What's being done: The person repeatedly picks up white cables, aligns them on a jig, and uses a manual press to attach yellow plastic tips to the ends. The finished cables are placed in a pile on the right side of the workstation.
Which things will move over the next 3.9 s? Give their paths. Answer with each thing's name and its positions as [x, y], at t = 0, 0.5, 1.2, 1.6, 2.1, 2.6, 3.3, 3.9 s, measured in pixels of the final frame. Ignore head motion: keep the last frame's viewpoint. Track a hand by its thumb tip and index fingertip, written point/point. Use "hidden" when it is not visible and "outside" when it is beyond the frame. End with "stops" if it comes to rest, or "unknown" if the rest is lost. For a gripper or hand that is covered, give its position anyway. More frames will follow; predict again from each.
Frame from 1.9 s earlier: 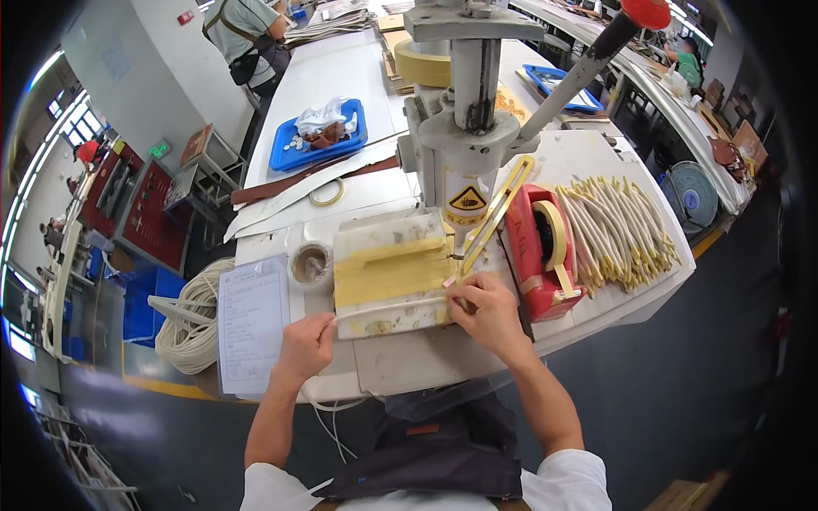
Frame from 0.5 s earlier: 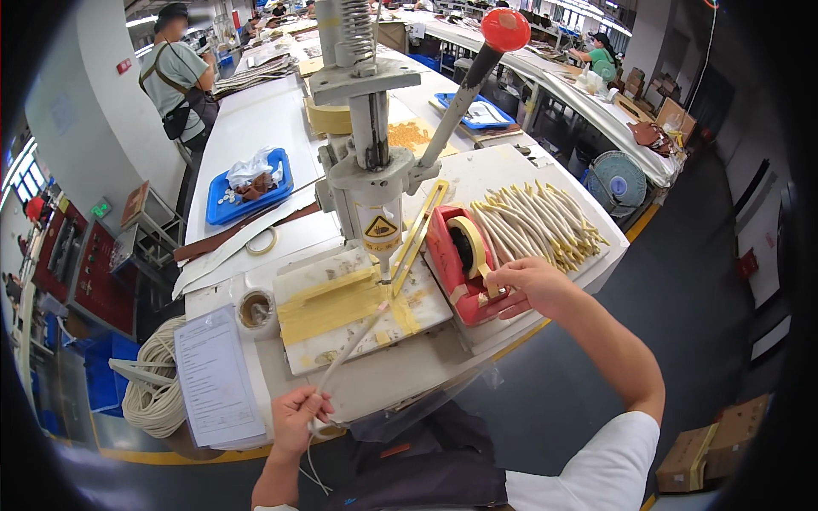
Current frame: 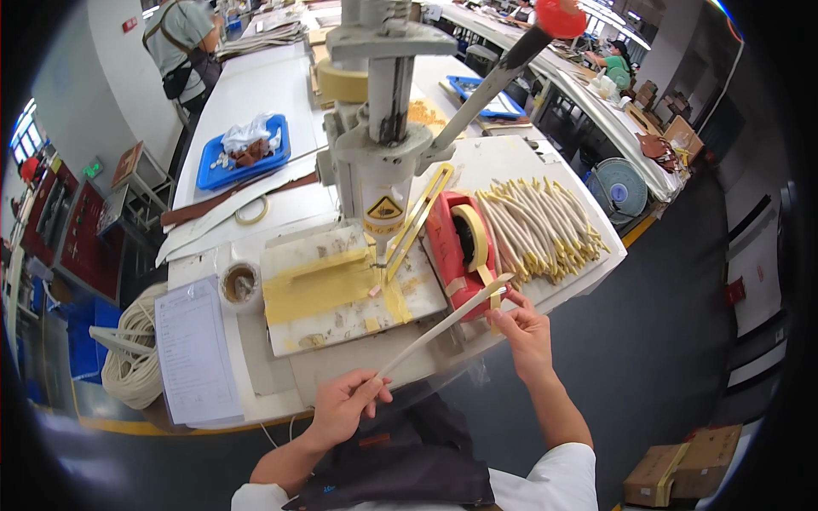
long white cord: [432, 332] [450, 348] [452, 357] [464, 382] [459, 362] [476, 369] [469, 376] [456, 359]
strip of yellow tape: [495, 310] [415, 393] [406, 388] [413, 394] [430, 395] [435, 398] [418, 402] [406, 387]
left hand: [377, 380]/[389, 380] [402, 384]/[405, 370] [409, 391]/[405, 383] [417, 400]/[409, 387] [421, 404]/[428, 410] [422, 408]/[425, 394] [404, 402]/[413, 412] [402, 401]/[398, 387]
right hand: [496, 312]/[493, 323] [425, 388]/[435, 387] [411, 392]/[420, 380] [428, 394]/[430, 385] [432, 378]/[420, 369] [434, 390]/[432, 346] [421, 402]/[419, 393] [406, 395]/[402, 385]

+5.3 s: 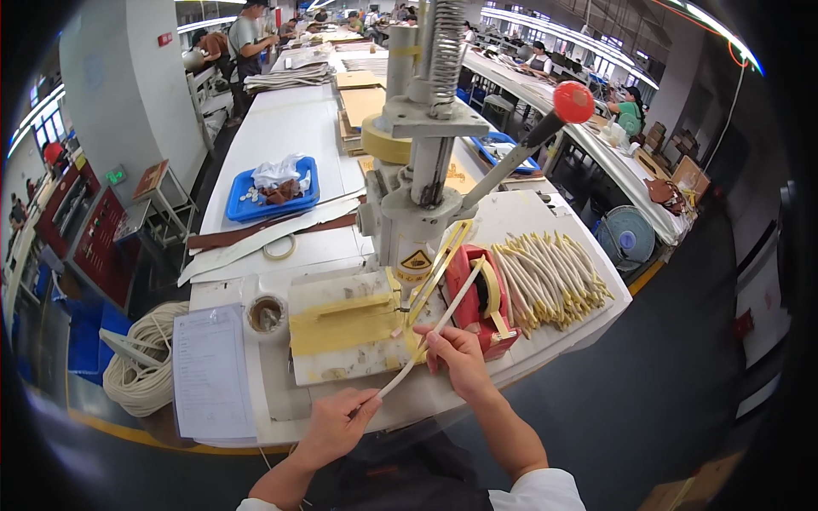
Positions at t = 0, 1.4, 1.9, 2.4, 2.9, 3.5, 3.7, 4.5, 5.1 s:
long white cord: [424, 345] [405, 330] [403, 334] [384, 332] [382, 333] [391, 330] [391, 328] [395, 323] [404, 316]
left hand: [377, 404]/[378, 394] [374, 367]/[373, 365] [373, 367]/[373, 362] [354, 364]/[354, 357] [360, 361]/[358, 354] [376, 352]/[377, 337] [373, 353]/[378, 336] stops
right hand: [431, 335]/[416, 331] [429, 305]/[444, 276] [424, 307]/[433, 286] [412, 308]/[418, 286] [418, 300]/[421, 275] [419, 299]/[421, 280] [418, 298]/[421, 281] [417, 297]/[419, 283] [652, 114]/[597, 84]

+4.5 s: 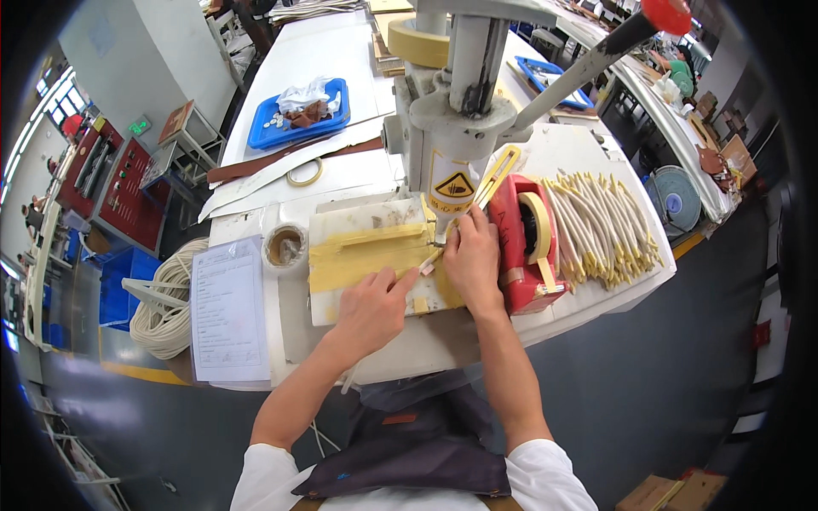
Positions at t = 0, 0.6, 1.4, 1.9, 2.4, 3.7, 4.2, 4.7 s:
long white cord: [431, 259] [440, 252] [429, 259] [375, 265] [368, 266] [369, 266] [372, 264] [400, 316]
short white cord piece with yellow tips: hidden hidden hidden [467, 215] [474, 194] [469, 270] [642, 231] hidden
press lever with red knob: [591, 64] [591, 64] [575, 164] [584, 67] stops
left hand: [400, 294]/[415, 272] [402, 298]/[416, 273] [401, 294]/[411, 270] [368, 290]/[368, 275] [364, 293]/[361, 278] [363, 294]/[363, 280] [365, 292]/[365, 281] [391, 332]/[395, 316]

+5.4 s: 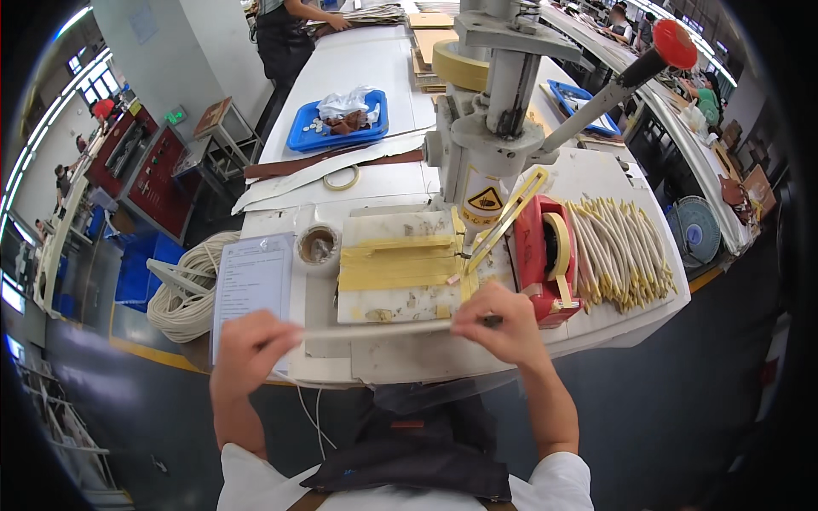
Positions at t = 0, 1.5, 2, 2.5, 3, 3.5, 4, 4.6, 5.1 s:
long white cord: [377, 331] [389, 298] [389, 298] [387, 302] [473, 330] [496, 313] [519, 328] [521, 349] [524, 350]
strip of yellow tape: hidden hidden hidden [560, 287] [567, 289] [561, 320] [569, 348] [470, 372] [471, 375]
left hand: [296, 341]/[296, 331] [330, 308]/[330, 301] [329, 307]/[329, 302] [329, 315]/[329, 310] [405, 362]/[417, 367] [425, 348]/[434, 352] [450, 359]/[461, 356] [457, 377]/[468, 367] [463, 382]/[471, 367]
right hand: [456, 332]/[462, 326] [448, 300]/[453, 292] [448, 299]/[453, 292] [566, 290]/[571, 276] [572, 283]/[562, 291] [561, 324]/[556, 337] [568, 351]/[564, 357] [467, 379]/[481, 381] [471, 381]/[482, 382]

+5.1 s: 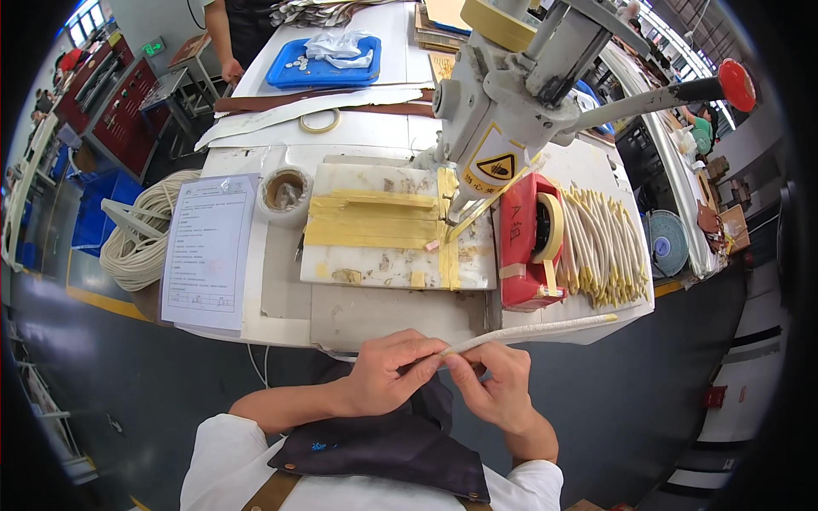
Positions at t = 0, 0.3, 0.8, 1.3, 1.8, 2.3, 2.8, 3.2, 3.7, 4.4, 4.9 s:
long white cord: [505, 333] [504, 353] [510, 356] [504, 363] [490, 379] [493, 376] [496, 395] [499, 375] [484, 385] [453, 342] [433, 280]
strip of yellow tape: [446, 354] [448, 370] [453, 374] [457, 382] [453, 380] [442, 374] [446, 386] [448, 393] [442, 385] [412, 361] [389, 300]
left hand: [437, 361]/[447, 345] [440, 367]/[436, 370] [449, 386]/[442, 371] [449, 391]/[446, 411] [432, 378]/[445, 360] [422, 381]/[433, 361] [439, 391]/[431, 399] [438, 386]/[432, 414] [433, 388]/[430, 380] [398, 366]/[408, 378] [344, 334]/[347, 320]
right hand: [446, 360]/[456, 362] [451, 373]/[458, 365] [463, 368]/[462, 360] [459, 370]/[479, 322] [464, 392]/[453, 360] [444, 378]/[443, 369] [451, 381]/[443, 374] [452, 392]/[453, 378] [435, 395]/[438, 376] [476, 334]/[453, 335] [462, 267]/[465, 234]

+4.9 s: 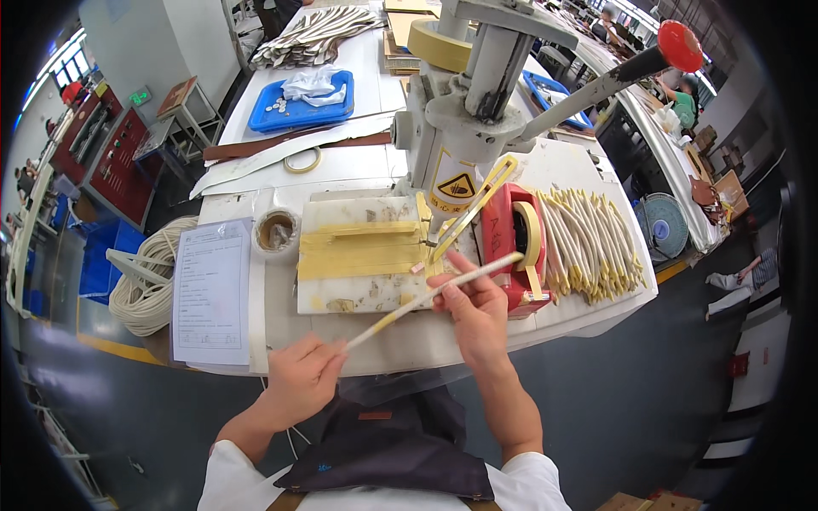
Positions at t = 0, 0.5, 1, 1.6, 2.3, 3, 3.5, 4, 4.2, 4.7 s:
long white cord: [422, 300] [429, 269] [412, 268] [419, 262] [422, 260] [421, 260] [423, 257] [425, 257] [425, 256] [409, 262]
press lever with red knob: [603, 87] [603, 87] [603, 87] [603, 87] [603, 87] [603, 87] [603, 87] [604, 88] [609, 120] [613, 153]
strip of yellow tape: [382, 323] [413, 287] [416, 266] [427, 257] [430, 255] [427, 255] [430, 252] [432, 250] [432, 251] hidden
left hand: [343, 359]/[345, 346] [378, 320]/[384, 304] [380, 296]/[387, 283] [382, 301]/[397, 274] [387, 296]/[403, 271] [390, 290]/[403, 269] [391, 291]/[404, 269] [390, 289]/[402, 269] [390, 289]/[403, 269] [392, 282]/[396, 266]
right hand: [448, 285]/[448, 253] [453, 243]/[488, 212] [453, 231]/[459, 229] [455, 227]/[457, 223] [447, 237]/[453, 227] [446, 237]/[452, 230] [447, 232]/[453, 227] [716, 48]/[654, 5] [733, 106]/[688, 80] [719, 178]/[680, 152]

